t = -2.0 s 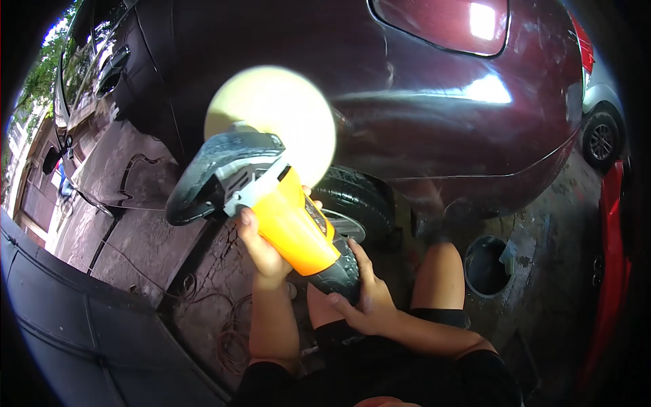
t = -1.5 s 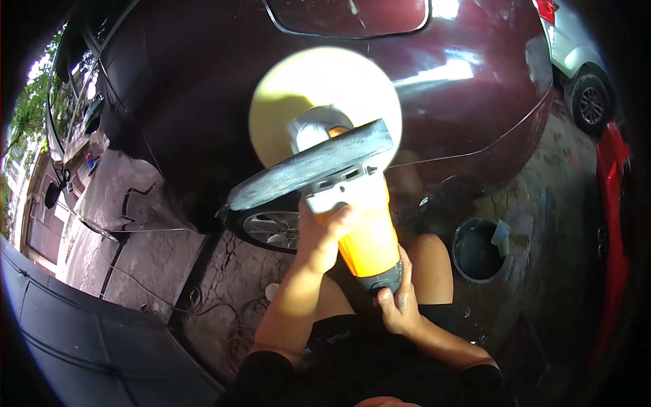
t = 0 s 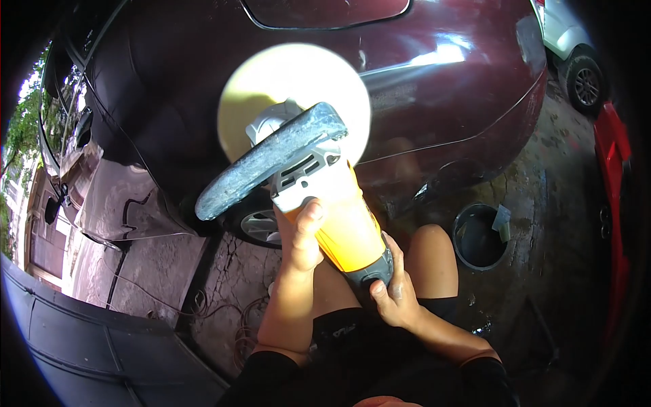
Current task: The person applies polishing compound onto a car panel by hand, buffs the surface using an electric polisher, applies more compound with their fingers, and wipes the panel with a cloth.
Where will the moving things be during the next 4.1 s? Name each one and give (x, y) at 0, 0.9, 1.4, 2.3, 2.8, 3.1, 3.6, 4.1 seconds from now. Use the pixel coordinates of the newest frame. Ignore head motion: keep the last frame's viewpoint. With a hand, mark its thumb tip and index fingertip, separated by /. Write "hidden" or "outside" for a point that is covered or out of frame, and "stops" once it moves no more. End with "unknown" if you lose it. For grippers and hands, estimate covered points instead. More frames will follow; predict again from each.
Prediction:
orange electric polisher with yellow pad: (317, 197) (264, 208) (241, 215) (186, 219) (229, 181) (307, 159) (281, 172) (242, 155)
left hand: (314, 208)/(313, 166) (243, 220)/(272, 176) (216, 226)/(253, 184) (158, 235)/(196, 197) (184, 191)/(239, 157) (294, 171)/(291, 137) (246, 171)/(281, 147) (192, 141)/(233, 122)
right hand: (370, 287)/(388, 233) (326, 291)/(347, 237) (302, 295)/(326, 239) (256, 294)/(261, 233) (288, 293)/(314, 221) (321, 300)/(361, 230) (327, 303)/(364, 229) (307, 300)/(341, 213)

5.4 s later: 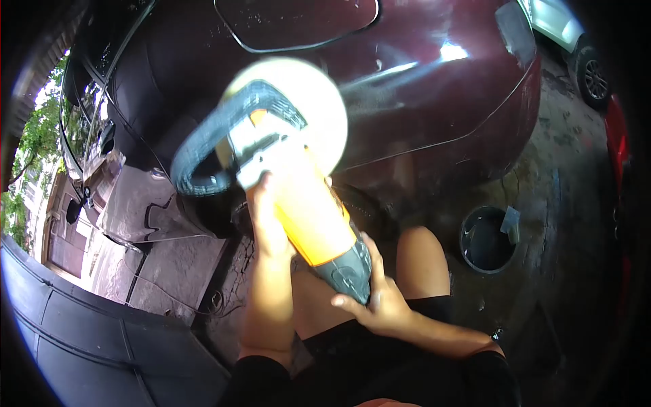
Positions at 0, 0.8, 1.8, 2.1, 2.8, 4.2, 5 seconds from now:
orange electric polisher with yellow pad: (287, 178) (292, 142) (368, 171) (357, 193) (325, 178) (318, 186) (331, 219)
left hand: (252, 174)/(284, 149) (266, 140)/(307, 122) (353, 179)/(367, 151) (348, 189)/(369, 161) (299, 181)/(340, 164) (296, 193)/(309, 169) (343, 236)/(341, 203)
right hand: (332, 301)/(369, 233) (340, 284)/(379, 212) (376, 291)/(419, 232) (373, 298)/(410, 239) (359, 291)/(386, 233) (343, 290)/(367, 237) (336, 292)/(362, 254)

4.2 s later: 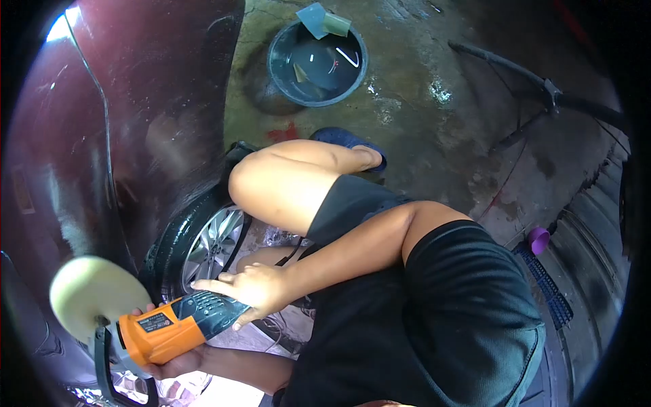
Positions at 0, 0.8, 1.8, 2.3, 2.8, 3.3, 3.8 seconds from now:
orange electric polisher with yellow pad: (132, 339) (171, 307) (149, 246) (187, 329) (168, 362) (129, 348) (147, 371)
left hand: (138, 361)/(123, 317) (177, 336)/(151, 308) (170, 302)/(135, 294) (190, 357)/(170, 332) (168, 383)/(155, 364) (135, 391)/(107, 351) (149, 394)/(138, 380)
right hand: (242, 328)/(196, 278) (249, 318)/(222, 270) (244, 278)/(240, 262) (238, 319)/(216, 299) (245, 355)/(194, 327) (237, 348)/(225, 323) (230, 370)/(194, 335)

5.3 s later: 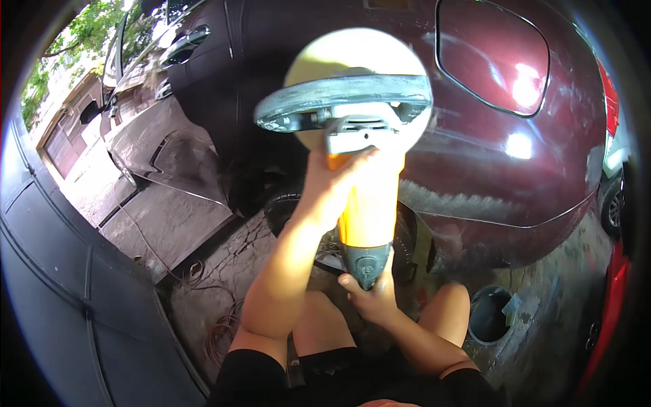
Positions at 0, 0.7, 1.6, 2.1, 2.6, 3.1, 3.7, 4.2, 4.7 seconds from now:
orange electric polisher with yellow pad: (366, 155) (268, 151) (381, 115) (379, 113) (389, 127) (487, 162) (370, 144) (466, 217) (487, 206)
left hand: (372, 154)/(367, 133) (235, 146)/(281, 138) (376, 105)/(374, 95) (381, 104)/(379, 90) (404, 119)/(382, 95) (524, 176)/(494, 126) (378, 138)/(363, 116) (486, 219)/(468, 184) (508, 208)/(485, 169)
right hand: (338, 277)/(375, 238) (299, 273)/(334, 218) (385, 250)/(422, 196) (365, 240)/(399, 192) (396, 248)/(422, 197) (430, 263)/(448, 225) (372, 265)/(404, 217) (436, 312)/(467, 275) (457, 309)/(477, 271)

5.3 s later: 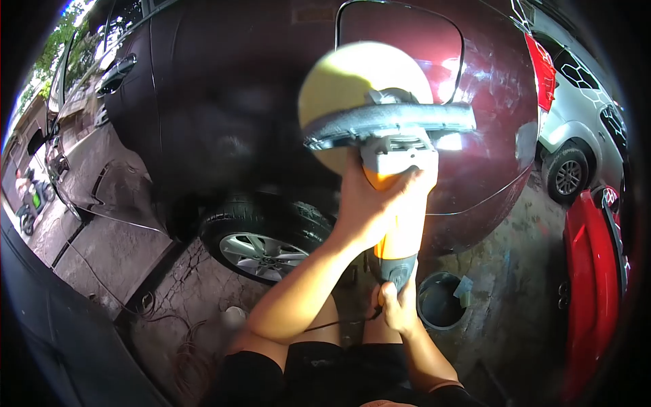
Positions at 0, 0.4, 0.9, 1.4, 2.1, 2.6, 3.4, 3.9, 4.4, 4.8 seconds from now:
orange electric polisher with yellow pad: (399, 171) (393, 194) (391, 179) (437, 213) (248, 198) (168, 197) (340, 182) (233, 168) (181, 173) (166, 180)
left hand: (414, 175)/(381, 141) (403, 191)/(377, 159) (411, 177)/(372, 144) (455, 229)/(423, 181) (247, 206)/(257, 182) (147, 199)/(184, 188) (350, 187)/(327, 154) (229, 171)/(237, 157) (158, 175)/(192, 158) (147, 181)/(181, 164)
right hand: (381, 285)/(403, 248) (382, 299)/(402, 261) (385, 291)/(409, 250) (396, 321)/(409, 295) (277, 313)/(311, 265) (209, 294)/(234, 245) (329, 305)/(362, 265) (256, 280)/(289, 232) (217, 271)/(245, 221) (208, 274)/(233, 225)

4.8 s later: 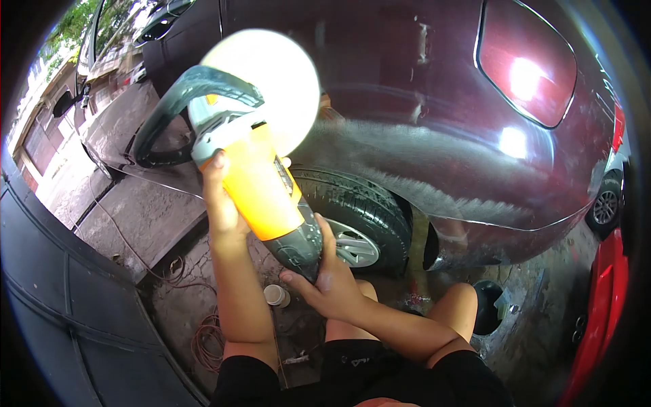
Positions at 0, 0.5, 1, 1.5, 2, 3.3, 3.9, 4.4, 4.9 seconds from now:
orange electric polisher with yellow pad: (238, 151) (379, 209) (563, 256) (488, 218) (383, 171) (487, 267) (488, 261) (318, 236) (281, 222)
left hand: (215, 151)/(263, 130) (353, 208)/(390, 183) (577, 279)/(572, 234) (517, 237)/(497, 192) (392, 178)/(394, 154) (510, 275)/(500, 245) (509, 279)/(507, 254) (325, 252)/(337, 214) (256, 235)/(294, 201)
right hand: (285, 276)/(322, 216) (397, 333)/(440, 271) (502, 330)/(498, 316) (433, 327)/(466, 284) (376, 315)/(418, 256) (443, 343)/(478, 308) (437, 333)/(452, 308) (330, 314)/(367, 270) (320, 311)/(350, 265)

